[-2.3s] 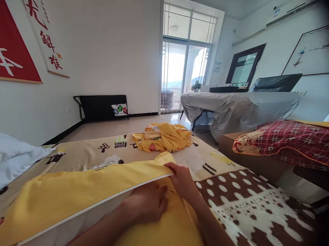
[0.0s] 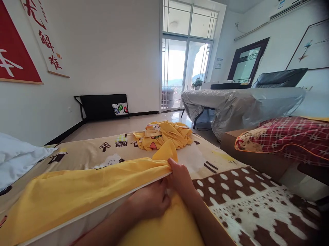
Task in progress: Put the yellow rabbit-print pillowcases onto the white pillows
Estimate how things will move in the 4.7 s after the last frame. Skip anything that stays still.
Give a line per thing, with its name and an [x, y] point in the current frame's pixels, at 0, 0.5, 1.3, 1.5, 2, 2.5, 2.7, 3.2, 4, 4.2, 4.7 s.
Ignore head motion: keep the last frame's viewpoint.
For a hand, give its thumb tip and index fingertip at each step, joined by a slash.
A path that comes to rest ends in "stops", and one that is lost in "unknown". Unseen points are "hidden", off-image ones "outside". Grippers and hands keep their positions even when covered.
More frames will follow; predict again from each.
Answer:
pillow in yellow rabbit-print pillowcase: [103, 202] [104, 202] [105, 202] [103, 201] [106, 206] [109, 207] stops
left hand: [168, 196]/[171, 177] [168, 190]/[173, 170] [168, 189]/[172, 171] [168, 189]/[172, 172] [172, 184]/[176, 177] [164, 181]/[168, 173] [166, 174]/[169, 169] [162, 173]/[170, 170] [162, 174]/[162, 168] [164, 174]/[164, 167] [164, 174]/[166, 166]
right hand: [171, 171]/[168, 170] [171, 172]/[166, 165] [172, 171]/[166, 165] [170, 170]/[164, 163] [170, 169]/[163, 163] [173, 170]/[166, 160] [173, 170]/[167, 160] [172, 169]/[167, 161] stops

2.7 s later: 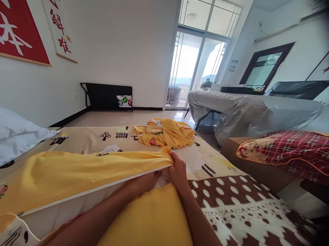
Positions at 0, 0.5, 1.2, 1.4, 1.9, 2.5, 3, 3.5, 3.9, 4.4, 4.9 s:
left hand: [162, 170]/[166, 165] [158, 169]/[167, 167] [159, 170]/[159, 164] [160, 170]/[161, 163] [160, 170]/[163, 162] [164, 172]/[165, 170] [165, 180]/[170, 181] [166, 178]/[173, 173] [166, 178]/[170, 178] [165, 179]/[173, 169] [165, 180]/[170, 180]
right hand: [170, 167]/[165, 156] [170, 166]/[165, 157] [170, 166]/[164, 157] [170, 166]/[165, 157] [167, 165]/[163, 158] [170, 167]/[165, 155] [171, 164]/[168, 156] [169, 164]/[166, 158] [172, 168]/[167, 158] [172, 170]/[167, 166] [171, 167]/[165, 160]

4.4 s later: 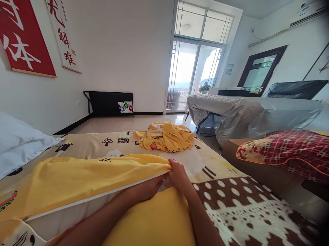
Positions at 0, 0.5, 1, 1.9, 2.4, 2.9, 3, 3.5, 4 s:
left hand: [165, 181]/[172, 172] [165, 182]/[170, 182] [165, 181]/[173, 172] [165, 182]/[172, 173] [164, 182]/[174, 171] [165, 180]/[172, 170] [164, 180]/[172, 171] [165, 178]/[173, 169] [162, 177]/[168, 178]

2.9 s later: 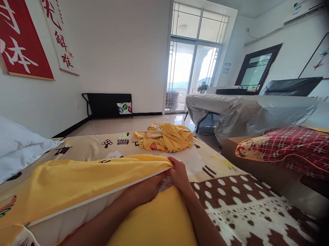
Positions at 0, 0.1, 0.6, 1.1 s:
left hand: [165, 180]/[172, 170] [164, 180]/[172, 171] [165, 178]/[173, 169] [162, 177]/[168, 178]

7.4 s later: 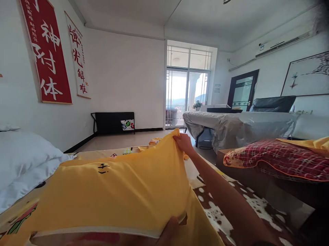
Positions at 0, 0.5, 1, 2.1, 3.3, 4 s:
pillow in yellow rabbit-print pillowcase: [116, 202] [74, 210] [71, 209] [88, 200] [95, 208] [97, 212]
right hand: [173, 137]/[177, 141] [177, 114]/[177, 120] [182, 121]/[181, 122] [176, 122]/[181, 133] [175, 152]/[174, 156] [171, 179]/[168, 179]

